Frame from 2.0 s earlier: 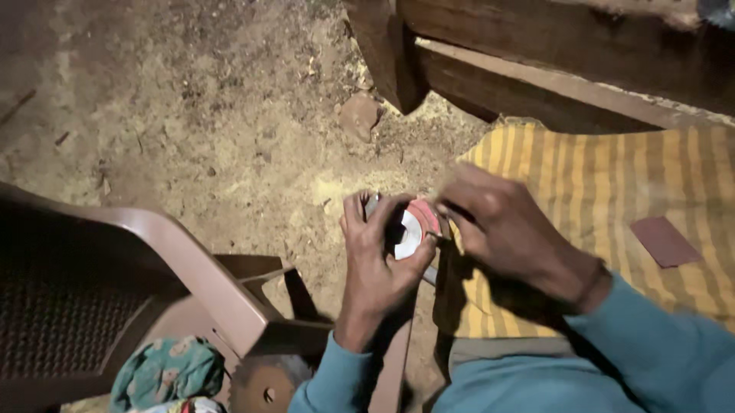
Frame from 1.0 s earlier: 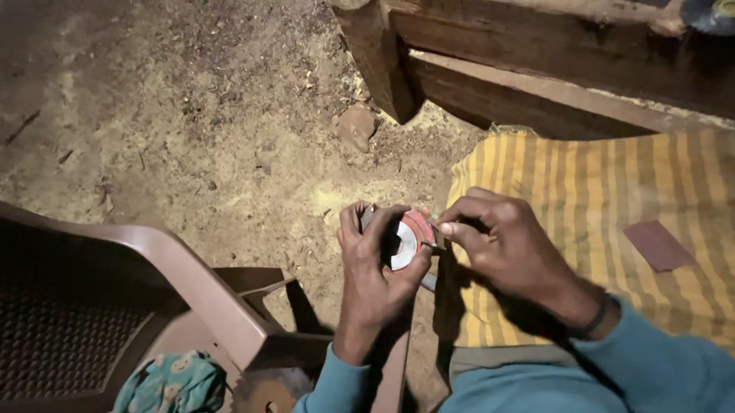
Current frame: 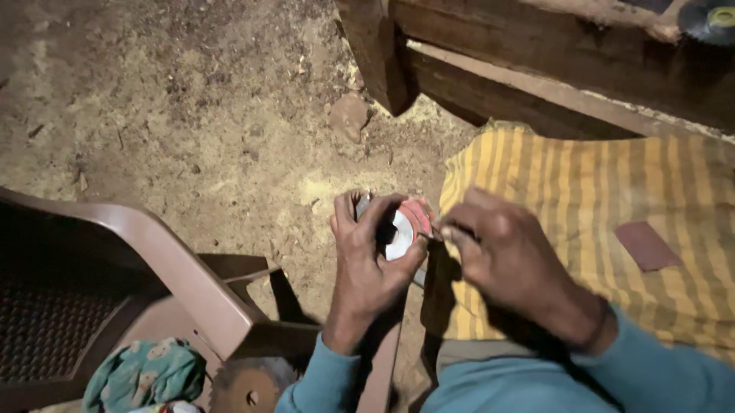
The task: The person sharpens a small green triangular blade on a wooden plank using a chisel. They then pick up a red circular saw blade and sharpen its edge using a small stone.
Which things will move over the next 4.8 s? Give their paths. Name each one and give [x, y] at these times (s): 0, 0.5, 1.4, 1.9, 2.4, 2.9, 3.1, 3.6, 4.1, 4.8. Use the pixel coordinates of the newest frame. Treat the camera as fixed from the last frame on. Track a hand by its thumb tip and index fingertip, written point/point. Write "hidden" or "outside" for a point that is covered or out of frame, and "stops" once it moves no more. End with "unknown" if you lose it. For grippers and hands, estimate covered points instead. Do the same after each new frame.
small sharpening stone: [439, 229] [425, 206] [449, 202] [423, 207] [422, 211] [425, 206] [435, 225] [426, 205] [433, 238] [430, 220]
right hand: [448, 218]/[446, 215] [441, 217]/[445, 209] [460, 200]/[451, 199] [437, 213]/[438, 207] [430, 218]/[435, 211] [436, 215]/[438, 205] [439, 228]/[443, 225] [441, 219]/[455, 219] [441, 225]/[454, 229] [438, 221]/[440, 220]

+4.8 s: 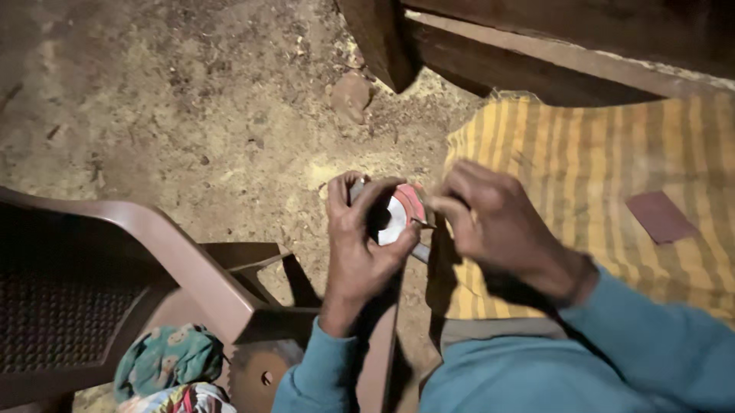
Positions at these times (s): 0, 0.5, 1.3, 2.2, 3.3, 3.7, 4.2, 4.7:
small sharpening stone: [427, 201] [431, 218] [422, 191] [442, 200] [459, 191] [483, 165] [457, 214] [440, 222]
left hand: [412, 225]/[397, 180] [414, 228]/[398, 183] [413, 224]/[398, 179] [414, 224]/[399, 183] [414, 230]/[396, 181] [405, 242]/[390, 188] [412, 242]/[392, 191] [416, 237]/[394, 191]
right hand: [436, 201]/[438, 200] [437, 199]/[440, 202] [437, 208]/[447, 203] [451, 212]/[460, 202] [472, 193]/[469, 187] [491, 168]/[488, 171] [473, 206]/[467, 205] [451, 228]/[450, 219]

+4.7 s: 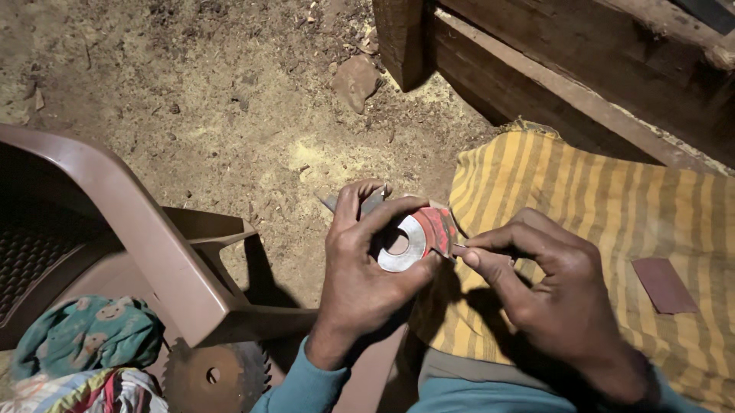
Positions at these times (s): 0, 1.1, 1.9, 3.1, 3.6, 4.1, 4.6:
small sharpening stone: [458, 250] [450, 220] [453, 226] [446, 216] [452, 247] [448, 222] [445, 208]
left hand: [431, 261]/[417, 205] [425, 254]/[415, 201] [427, 251]/[417, 203] [427, 249]/[418, 202] [432, 251]/[422, 203] [428, 249]/[418, 198] [428, 245]/[417, 199]
right hand: [470, 259]/[469, 249] [454, 232]/[472, 231] [456, 227]/[469, 228] [456, 214]/[456, 212] [463, 243]/[469, 243] [457, 234]/[471, 238] [459, 221]/[473, 219]

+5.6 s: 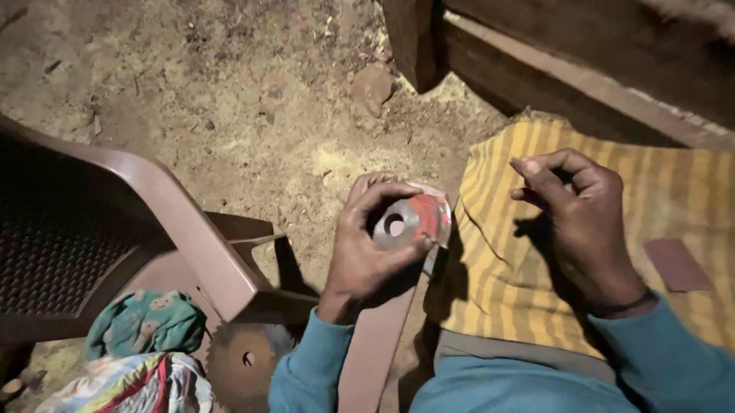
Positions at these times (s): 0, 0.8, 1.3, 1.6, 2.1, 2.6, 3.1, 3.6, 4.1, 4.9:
red circular cutter blade with silver hub: [403, 221] [403, 231] [415, 219] [418, 218] [413, 216] [411, 214] [410, 212] [419, 207] [423, 201] [431, 197]
small sharpening stone: [517, 165] [514, 174] [473, 204] [460, 209] [462, 211] [454, 231] [452, 231] [484, 205] [480, 194] [481, 198]
left hand: [426, 243]/[413, 196] [423, 260]/[416, 208] [428, 251]/[436, 195] [432, 251]/[439, 196] [439, 247]/[390, 203] [457, 256]/[401, 180] [449, 253]/[391, 182] [461, 259]/[413, 171] [428, 252]/[441, 167] [458, 214]/[446, 162]
right hand: [525, 159]/[518, 169] [520, 173]/[515, 177] [486, 201]/[477, 210] [474, 207]/[466, 215] [473, 214]/[466, 219] [468, 230]/[459, 238] [462, 231]/[454, 239] [496, 204]/[487, 211] [492, 194]/[488, 197] [490, 200]/[485, 203]

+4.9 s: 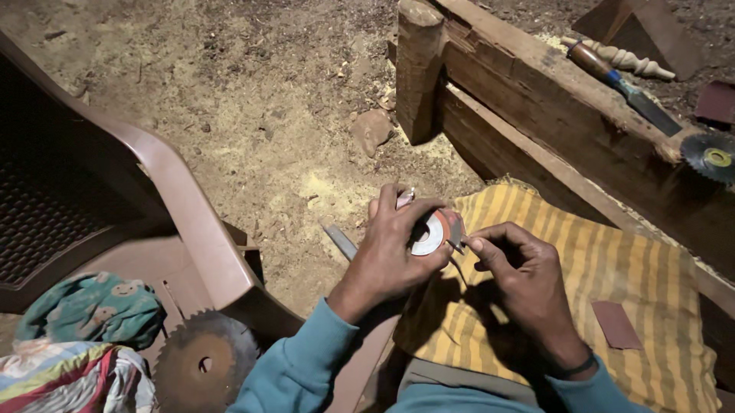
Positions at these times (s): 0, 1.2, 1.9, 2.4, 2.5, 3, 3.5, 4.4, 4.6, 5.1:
small sharpening stone: [465, 241] [449, 216] [452, 248] [451, 248] [448, 250] [477, 236] [451, 248] [452, 250] [455, 235] [449, 222]
left hand: [446, 249]/[443, 203] [438, 258]/[429, 211] [436, 254]/[432, 208] [435, 254]/[429, 209] [435, 252]/[430, 209] [437, 252]/[427, 207] [435, 253]/[430, 208] [434, 253]/[433, 209] [436, 252]/[430, 207] [436, 253]/[424, 211]
right hand: [473, 243]/[467, 245] [467, 232]/[473, 236] [459, 250]/[463, 249] [455, 258]/[468, 254] [462, 258]/[471, 254] [474, 248]/[481, 241] [462, 262]/[461, 246] [460, 242]/[465, 243] [459, 240]/[464, 242] [461, 234]/[462, 238]

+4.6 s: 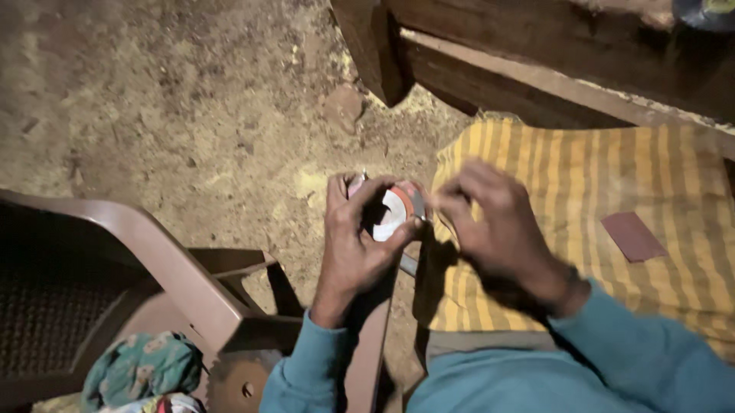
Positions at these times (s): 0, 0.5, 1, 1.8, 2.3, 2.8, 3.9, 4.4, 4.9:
small sharpening stone: [430, 200] [421, 188] [428, 208] [417, 188] [428, 198] [419, 187] [466, 156] [444, 164] [433, 157]
right hand: [435, 204]/[441, 204] [437, 196]/[441, 199] [432, 194]/[434, 196] [429, 190]/[433, 193] [432, 193]/[434, 195] [430, 192]/[434, 196] [466, 159]/[459, 161] [438, 176]/[442, 164] [424, 172]/[432, 152]

